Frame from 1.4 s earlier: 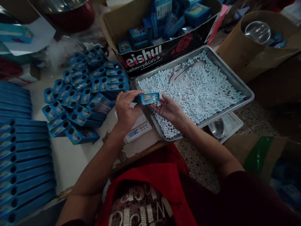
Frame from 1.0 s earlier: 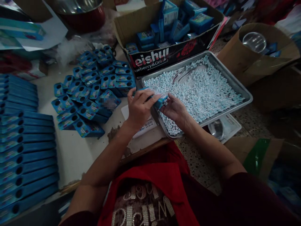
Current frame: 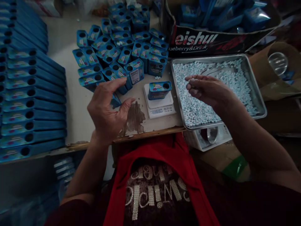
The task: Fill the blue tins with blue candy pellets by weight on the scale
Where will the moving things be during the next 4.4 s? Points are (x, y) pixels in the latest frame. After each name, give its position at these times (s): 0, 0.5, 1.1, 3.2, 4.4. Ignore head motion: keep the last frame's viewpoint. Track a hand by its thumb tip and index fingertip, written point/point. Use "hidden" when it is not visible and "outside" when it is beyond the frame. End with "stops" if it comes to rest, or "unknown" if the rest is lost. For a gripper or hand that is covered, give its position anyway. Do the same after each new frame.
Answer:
blue candy tin: (114, 100) (114, 100) (114, 100) (114, 100) (182, 84)
left hand: (136, 99)/(127, 80) (123, 95)/(117, 81) (141, 71)/(143, 56) (146, 103)/(140, 85) (181, 86)/(181, 78)
right hand: (185, 80)/(186, 79) (171, 77)/(174, 70) (176, 83)/(174, 75) (203, 91)/(208, 94) (192, 87)/(190, 88)

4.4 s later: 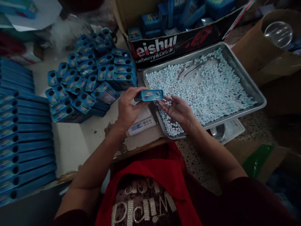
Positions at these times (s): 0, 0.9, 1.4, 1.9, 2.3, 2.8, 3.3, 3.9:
blue candy tin: (150, 95) (132, 107) (132, 107) (140, 105) (135, 103) (130, 105) (123, 107) outside
left hand: (149, 99)/(147, 90) (89, 122)/(78, 112) (96, 119)/(84, 107) (137, 105)/(143, 99) (134, 104)/(136, 96) (137, 108)/(130, 99) (132, 111)/(124, 101) outside
right hand: (167, 93)/(165, 95) (159, 94)/(158, 91) (123, 102)/(128, 100) (155, 92)/(154, 92) (147, 101)/(144, 98) (138, 100)/(137, 102) (109, 98)/(118, 96) (94, 104)/(85, 102)

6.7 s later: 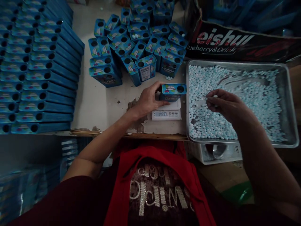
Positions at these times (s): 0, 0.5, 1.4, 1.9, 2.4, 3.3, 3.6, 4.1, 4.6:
left hand: (172, 105)/(167, 87) (168, 100)/(163, 84) (170, 105)/(163, 87) (166, 103)/(159, 87) (159, 104)/(158, 87) (153, 100)/(152, 85) (153, 96)/(149, 80) (165, 101)/(162, 81) (169, 104)/(169, 83)
right hand: (203, 100)/(208, 98) (199, 103)/(203, 101) (190, 93)/(192, 92) (174, 88)/(178, 87) (176, 88)/(174, 89) (203, 86)/(195, 85) (197, 118)/(193, 108) (200, 107)/(202, 108) (204, 100)/(205, 99)

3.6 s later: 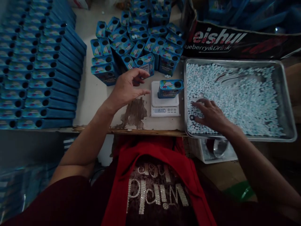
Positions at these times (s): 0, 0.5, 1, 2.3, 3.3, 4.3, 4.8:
blue candy tin: (170, 89) (170, 89) (170, 88) (187, 85) (169, 90) (177, 95) (171, 91)
left hand: (152, 93)/(147, 77) (164, 97)/(160, 78) (167, 100)/(167, 80) (185, 89)/(185, 78) (164, 89)/(154, 65) (169, 92)/(179, 88) (164, 90)/(176, 86)
right hand: (196, 115)/(192, 106) (198, 103)/(200, 104) (201, 95)/(202, 95) (204, 89)/(200, 91) (200, 99)/(202, 95) (187, 90)/(184, 93) (177, 91)/(177, 87)

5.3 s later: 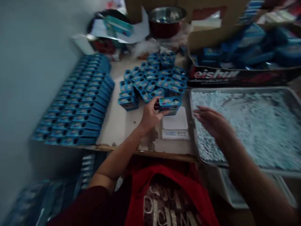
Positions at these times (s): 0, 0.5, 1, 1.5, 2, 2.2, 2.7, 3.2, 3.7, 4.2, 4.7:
blue candy tin: (169, 105) (104, 53) (99, 60) hidden hidden hidden hidden hidden hidden hidden hidden
blue candy tin: (146, 97) (146, 97) (146, 97) (142, 104) (174, 112) (177, 112) (177, 112) (177, 112) (191, 112) (211, 119) (198, 113)
left hand: (168, 110)/(163, 101) (109, 47)/(100, 47) (112, 70)/(104, 70) (117, 75)/(111, 68) unknown
right hand: (197, 114)/(197, 109) (203, 113)/(202, 112) (159, 101)/(148, 96) (146, 108)/(144, 105) (174, 117)/(181, 114) (204, 106)/(206, 107) (191, 116)/(190, 106) (233, 115)/(235, 122) (244, 97)/(225, 108) (256, 93)/(228, 98) (255, 108)/(244, 113)

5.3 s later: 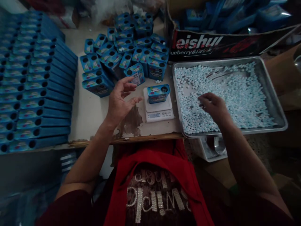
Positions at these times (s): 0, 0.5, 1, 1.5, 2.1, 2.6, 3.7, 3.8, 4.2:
blue candy tin: (158, 94) (158, 94) (158, 94) (180, 97) (174, 93) (170, 90) (158, 94) stops
left hand: (144, 98)/(133, 80) (140, 97)/(135, 84) (151, 103)/(143, 83) (170, 95)/(180, 93) (166, 95)/(177, 91) (164, 97)/(178, 94) (150, 101)/(141, 84) (147, 99)/(139, 84) (151, 94)/(145, 79)
right hand: (195, 98)/(198, 100) (196, 93)/(198, 96) (192, 96)/(192, 94) (190, 90)/(184, 94) (184, 94)/(184, 94) (179, 99)/(178, 93) (183, 107)/(182, 98) (184, 107)/(182, 100) (192, 101)/(194, 100)

